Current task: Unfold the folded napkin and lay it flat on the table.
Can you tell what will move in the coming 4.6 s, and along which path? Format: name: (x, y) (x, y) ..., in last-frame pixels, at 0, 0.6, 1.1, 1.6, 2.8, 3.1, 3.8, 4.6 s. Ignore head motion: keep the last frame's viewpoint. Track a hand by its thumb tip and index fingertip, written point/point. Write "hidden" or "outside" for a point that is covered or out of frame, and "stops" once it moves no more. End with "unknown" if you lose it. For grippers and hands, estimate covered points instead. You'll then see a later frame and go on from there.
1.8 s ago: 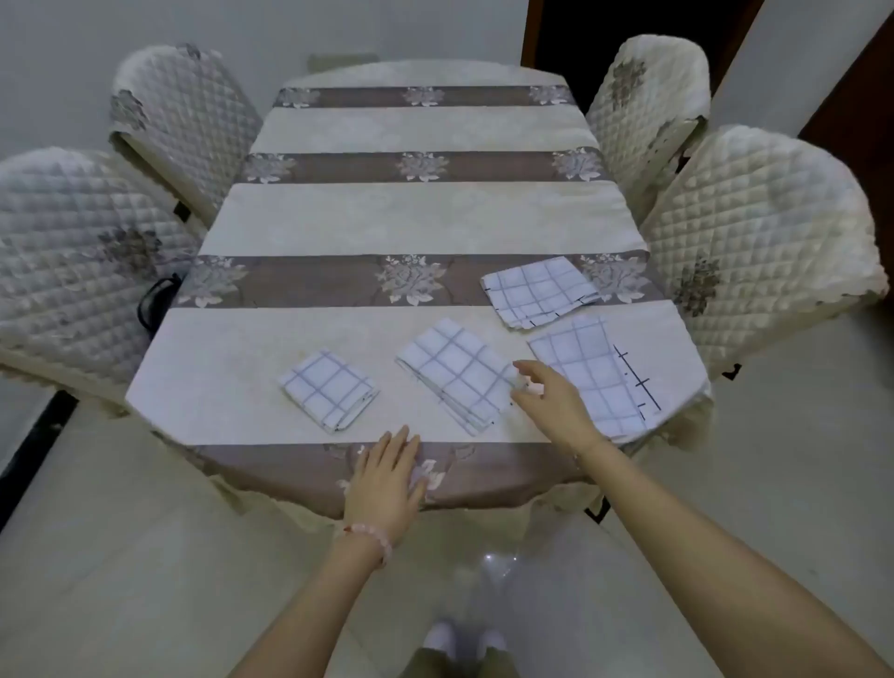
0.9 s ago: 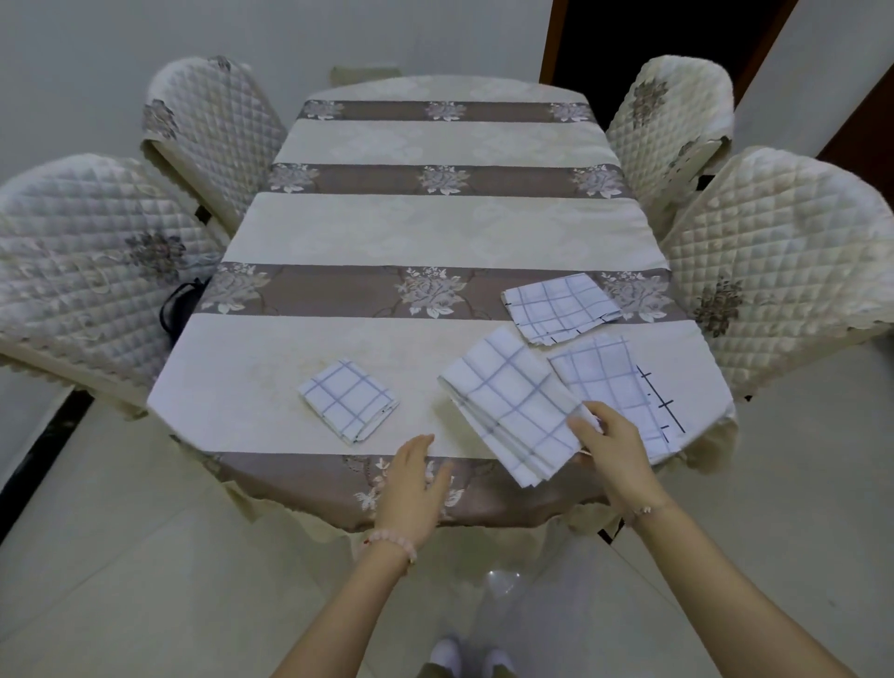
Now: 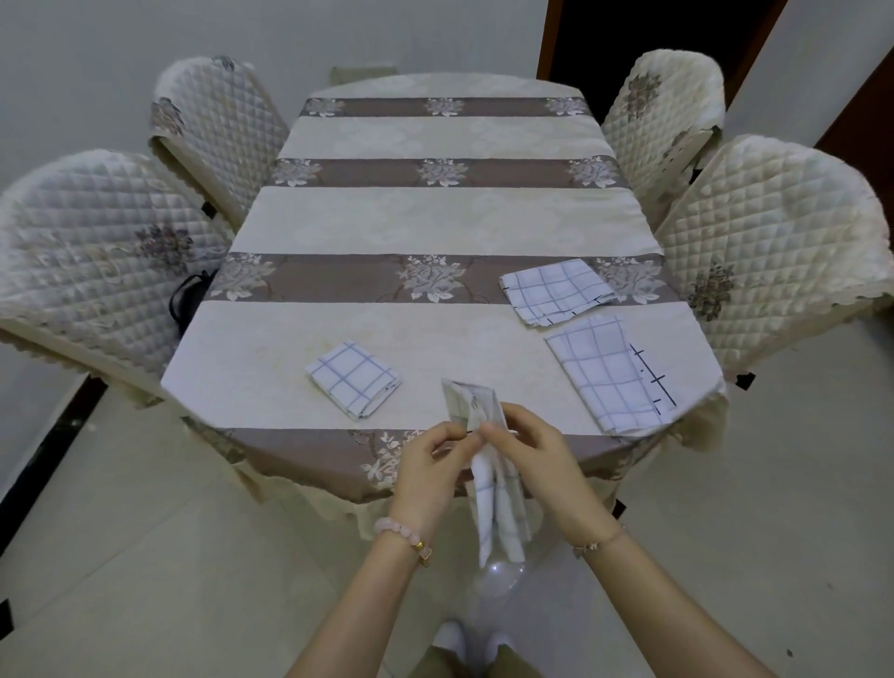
white grid-patterned napkin: (487, 468) (483, 473) (473, 474) (464, 456) (483, 440) (501, 441) (514, 437) (460, 447)
left hand: (481, 432)/(483, 447) (400, 407)/(401, 420) (390, 425)/(378, 411) (535, 492)/(519, 460) (347, 369)/(354, 370) (369, 426)/(374, 430) (421, 506)/(426, 489) (356, 463)/(359, 473)
right hand: (480, 419)/(471, 408) (552, 418)/(545, 430) (547, 482)/(535, 476) (525, 453)/(507, 444) (585, 351)/(578, 351) (586, 348)/(581, 348) (536, 420)/(532, 401) (524, 410)/(524, 422)

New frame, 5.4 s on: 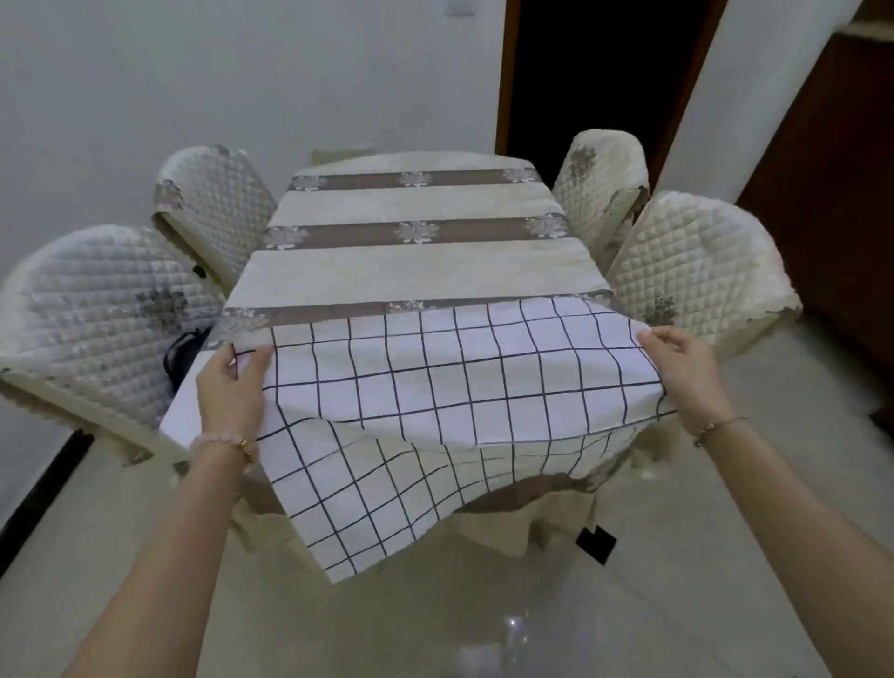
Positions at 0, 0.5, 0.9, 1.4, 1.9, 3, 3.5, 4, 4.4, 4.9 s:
white grid-patterned napkin: (440, 412) (501, 481) (523, 522) (669, 559) outside outside (801, 195) (694, 132) (619, 136) (575, 152)
left hand: (267, 343)/(271, 355) (333, 433)/(337, 435) (377, 480)/(378, 477) (559, 436)/(539, 449) (760, 448)/(755, 451) (808, 238)/(803, 246) (710, 176)/(709, 186) (648, 117)/(652, 126) (594, 129)/(598, 133) (563, 150)/(563, 156)
right hand: (637, 330)/(632, 335) (669, 381)/(666, 388) (700, 487)/(692, 490) outside outside outside (847, 158)/(843, 159) (685, 92)/(682, 96) (577, 88)/(577, 89) (518, 110)/(519, 111)

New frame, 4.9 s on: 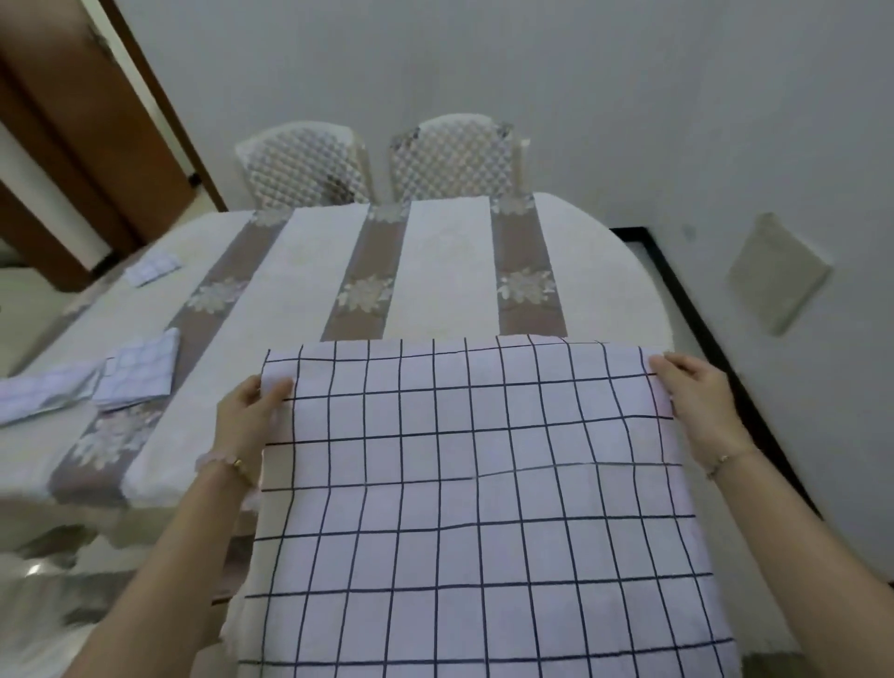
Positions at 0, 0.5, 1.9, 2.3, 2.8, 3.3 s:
white grid-patterned napkin: (478, 503) (465, 421) (451, 393) (454, 395) (451, 392) (455, 387)
left hand: (295, 378)/(295, 384) (340, 346)/(340, 347) (441, 390)/(449, 375) (470, 380)/(477, 360) (444, 381)/(448, 359) (356, 454)/(364, 436)
right hand: (650, 356)/(645, 358) (585, 339)/(586, 340) (569, 433)/(568, 411) (561, 442)/(567, 428) (571, 443)/(567, 426) (536, 376)/(534, 358)

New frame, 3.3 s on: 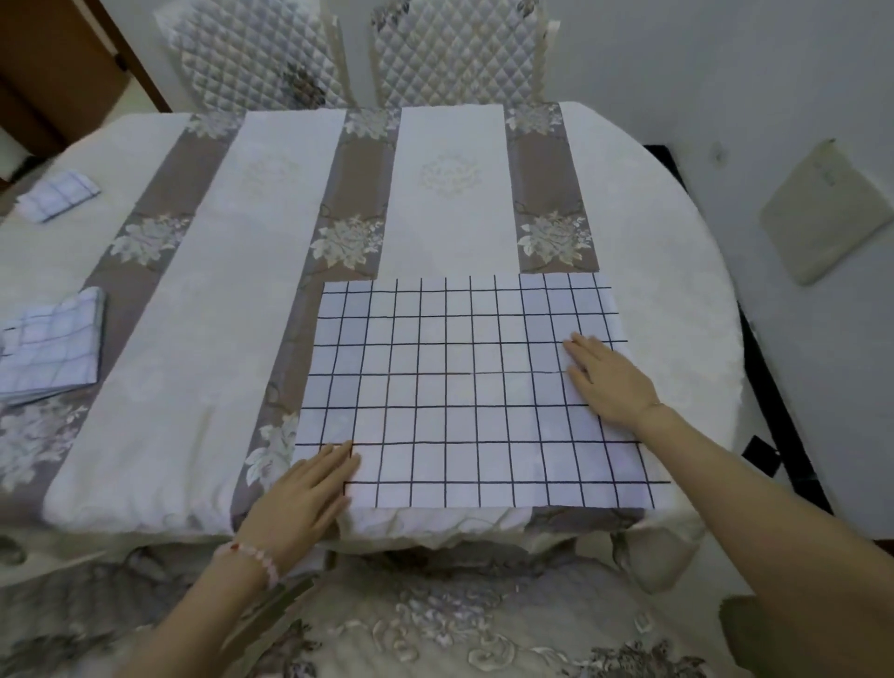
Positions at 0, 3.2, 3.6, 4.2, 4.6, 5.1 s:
white grid-patterned napkin: (472, 384) hidden hidden hidden (30, 245) (30, 245)
left hand: (348, 493)/(357, 445) outside unknown
right hand: (571, 367)/(568, 339) outside outside outside outside outside

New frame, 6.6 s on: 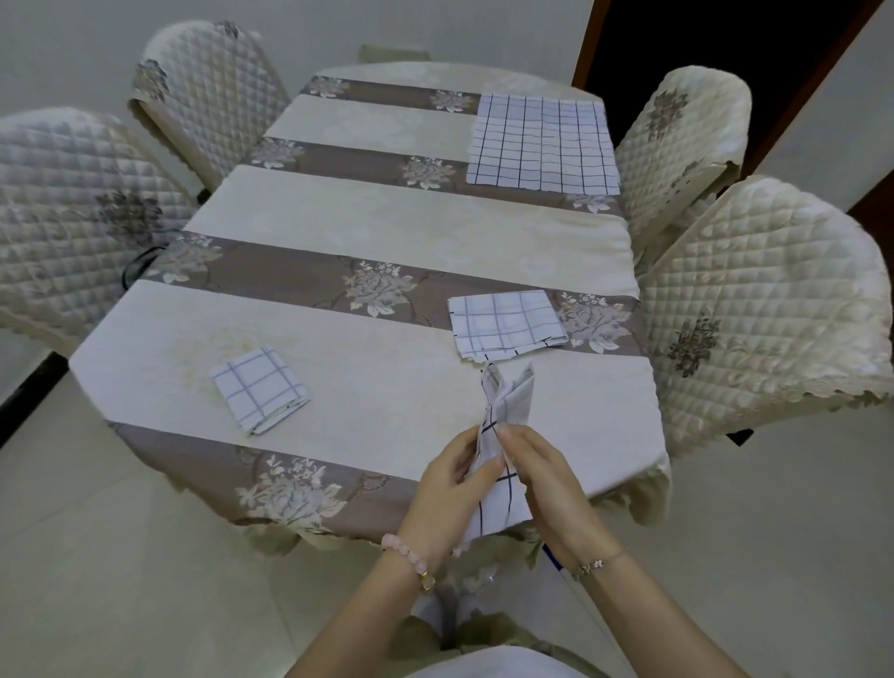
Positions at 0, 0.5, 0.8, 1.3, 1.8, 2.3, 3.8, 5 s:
white grid-patterned napkin: (500, 454) (476, 467) (463, 454) (451, 453) (453, 465) (447, 460) (448, 455) (484, 431)
left hand: (497, 454)/(499, 424) (414, 427)/(416, 447) (401, 420)/(410, 433) (397, 421)/(410, 418) (444, 431)/(453, 424) (365, 442)/(369, 442) (475, 458)/(482, 443) (360, 463)/(367, 458)
right hand: (494, 431)/(478, 434) (522, 429)/(510, 445) (523, 418)/(504, 426) (495, 407)/(486, 411) (475, 417)/(464, 423) (531, 441)/(522, 447) (472, 432)/(471, 435) (585, 359)/(587, 354)

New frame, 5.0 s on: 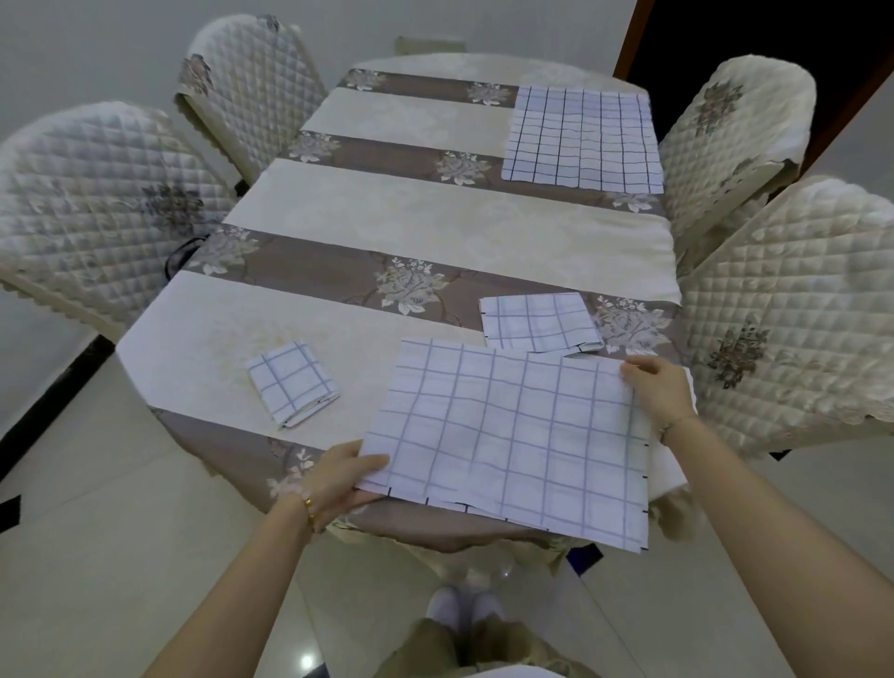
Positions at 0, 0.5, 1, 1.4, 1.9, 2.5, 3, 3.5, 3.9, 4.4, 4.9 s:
white grid-patterned napkin: (513, 436) (527, 447) (499, 437) (469, 432) (489, 444) (499, 444) (310, 535) outside outside outside outside
left hand: (387, 462)/(394, 457) (439, 441)/(438, 429) (342, 397)/(351, 400) (295, 331)/(299, 336) (334, 372)/(326, 378) (325, 406)/(328, 427) (12, 599)/(24, 609) outside outside outside outside
right hand: (621, 367)/(623, 361) (428, 471)/(432, 434) (561, 359)/(591, 386) (613, 328)/(653, 343) (640, 356)/(640, 363) (661, 422)/(663, 440) (452, 378)/(471, 396) (143, 531)/(141, 543) outside outside outside

